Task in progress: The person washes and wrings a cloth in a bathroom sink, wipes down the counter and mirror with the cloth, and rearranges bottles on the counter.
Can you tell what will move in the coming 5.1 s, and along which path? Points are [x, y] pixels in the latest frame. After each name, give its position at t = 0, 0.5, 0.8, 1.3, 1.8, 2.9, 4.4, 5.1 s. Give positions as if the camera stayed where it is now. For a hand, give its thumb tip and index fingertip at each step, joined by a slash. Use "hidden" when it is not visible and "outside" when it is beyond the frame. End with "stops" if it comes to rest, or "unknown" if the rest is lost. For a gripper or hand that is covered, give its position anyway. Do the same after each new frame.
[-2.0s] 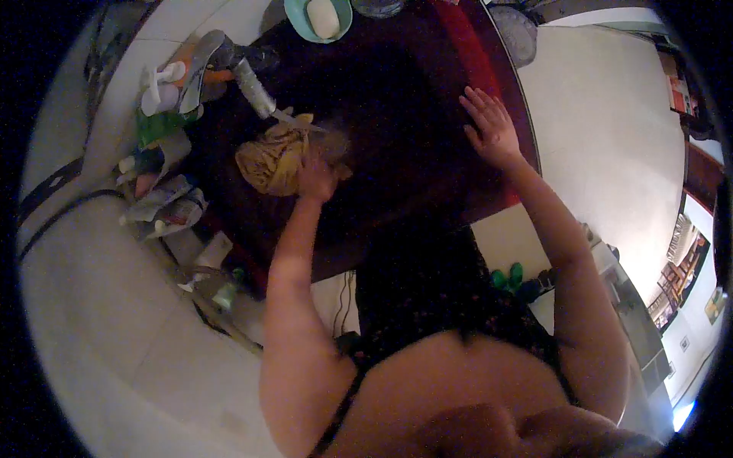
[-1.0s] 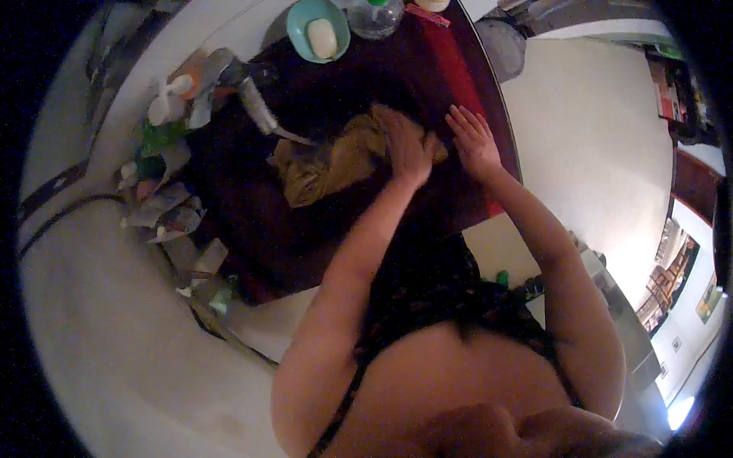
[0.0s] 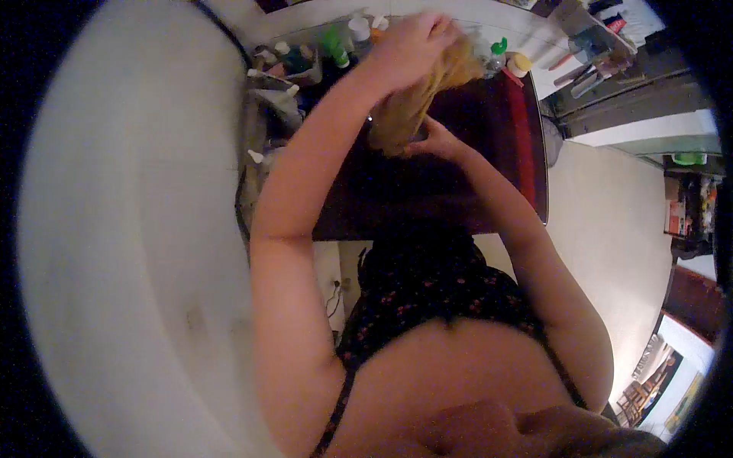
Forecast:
yellow cloth: [418, 97] [412, 56] [430, 92] [470, 115] [446, 106] [416, 146] [437, 103] [445, 112]
left hand: [455, 37]/[439, 31] outside [372, 92]/[370, 90] [413, 139]/[409, 132] [392, 128]/[406, 132] [396, 128]/[397, 115] [432, 104]/[468, 105] [437, 110]/[432, 98]
right hand: [404, 155]/[400, 116] [444, 61]/[432, 54] [454, 72]/[449, 49] [483, 89]/[485, 70] [460, 74]/[461, 67] [442, 156]/[436, 145] [461, 65]/[437, 55] [443, 130]/[442, 127]

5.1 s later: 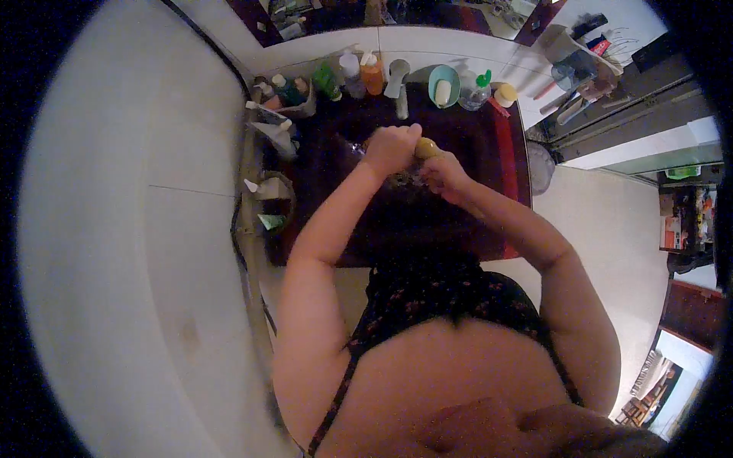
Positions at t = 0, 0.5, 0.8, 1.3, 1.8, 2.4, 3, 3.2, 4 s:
yellow cloth: [424, 150] [424, 136] [433, 155] [453, 138] [407, 172] [460, 172] [463, 127] [442, 155] [454, 141]
left hand: [416, 147]/[412, 136] [432, 169]/[443, 149] [439, 177]/[464, 171] [421, 150]/[416, 131] [419, 134]/[418, 137] [439, 220]/[458, 206] [421, 111]/[429, 90] [418, 103]/[420, 91] [408, 153]/[392, 134]
right hand: [420, 168]/[420, 165] [458, 145]/[434, 112] [467, 137]/[439, 134] [483, 152]/[473, 136] [416, 146]/[408, 145] [479, 143]/[464, 130] [465, 139]/[459, 113] [440, 144]/[432, 124] [461, 135]/[455, 134]

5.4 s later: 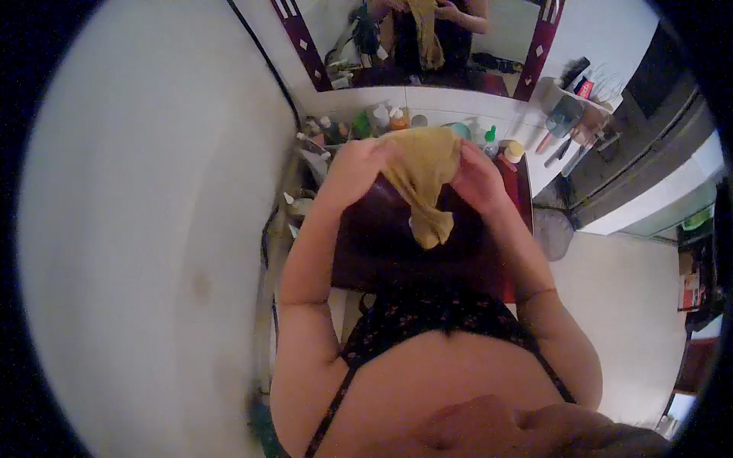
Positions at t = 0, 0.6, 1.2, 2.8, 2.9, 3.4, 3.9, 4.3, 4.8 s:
yellow cloth: [424, 174] [371, 171] outside [409, 27] [398, 43] [430, 22] [471, 28] [493, 73] outside
left hand: [390, 146]/[387, 153] [292, 144]/[299, 145] outside [403, 123]/[402, 109] [399, 120]/[400, 109] [396, 119]/[400, 110] [399, 120]/[403, 107] [405, 96]/[402, 82] [365, 5]/outside
right hand: [460, 144]/[443, 136] [469, 147]/[472, 130] outside outside [379, 32]/[382, 18] [414, 1]/outside outside [478, 44]/[487, 27] unknown

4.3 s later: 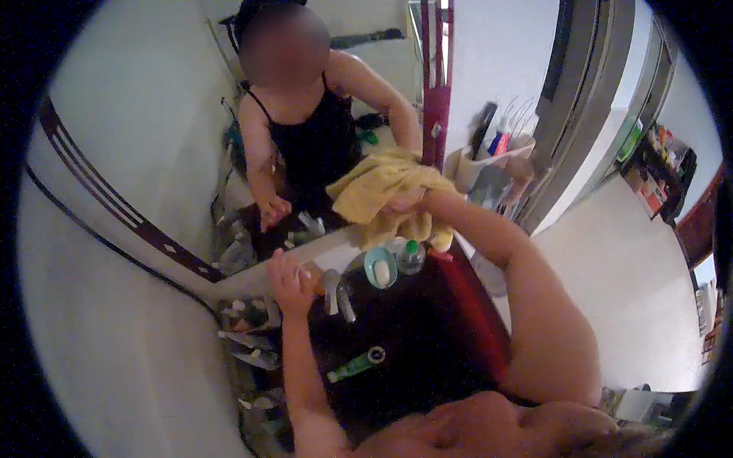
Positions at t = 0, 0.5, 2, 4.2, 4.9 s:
yellow cloth: [389, 195] [365, 9] [101, 44] [172, 212] [257, 233]
left hand: [302, 269]/[291, 255] [202, 188]/[150, 183] [157, 205]/[124, 182] [195, 331]/[171, 322] [239, 363]/[212, 355]
right hand: [358, 164]/[361, 131] outside unknown

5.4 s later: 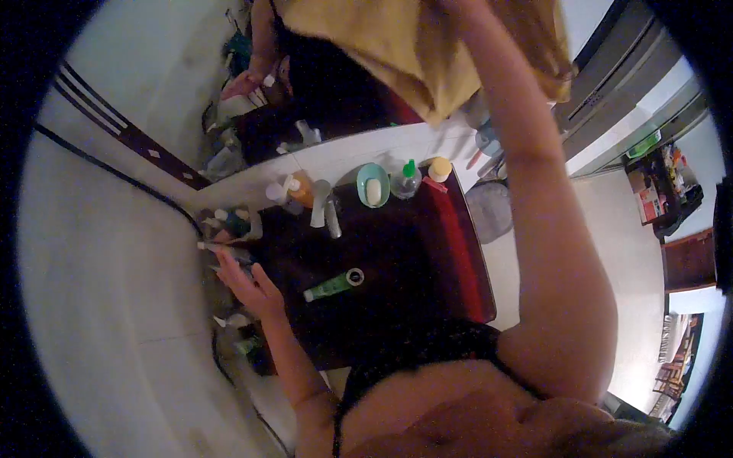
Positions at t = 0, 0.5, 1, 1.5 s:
yellow cloth: [353, 98] [426, 91] [494, 232] [460, 267]
green tube with white cap: [328, 287] [328, 287] [333, 286] [302, 260]

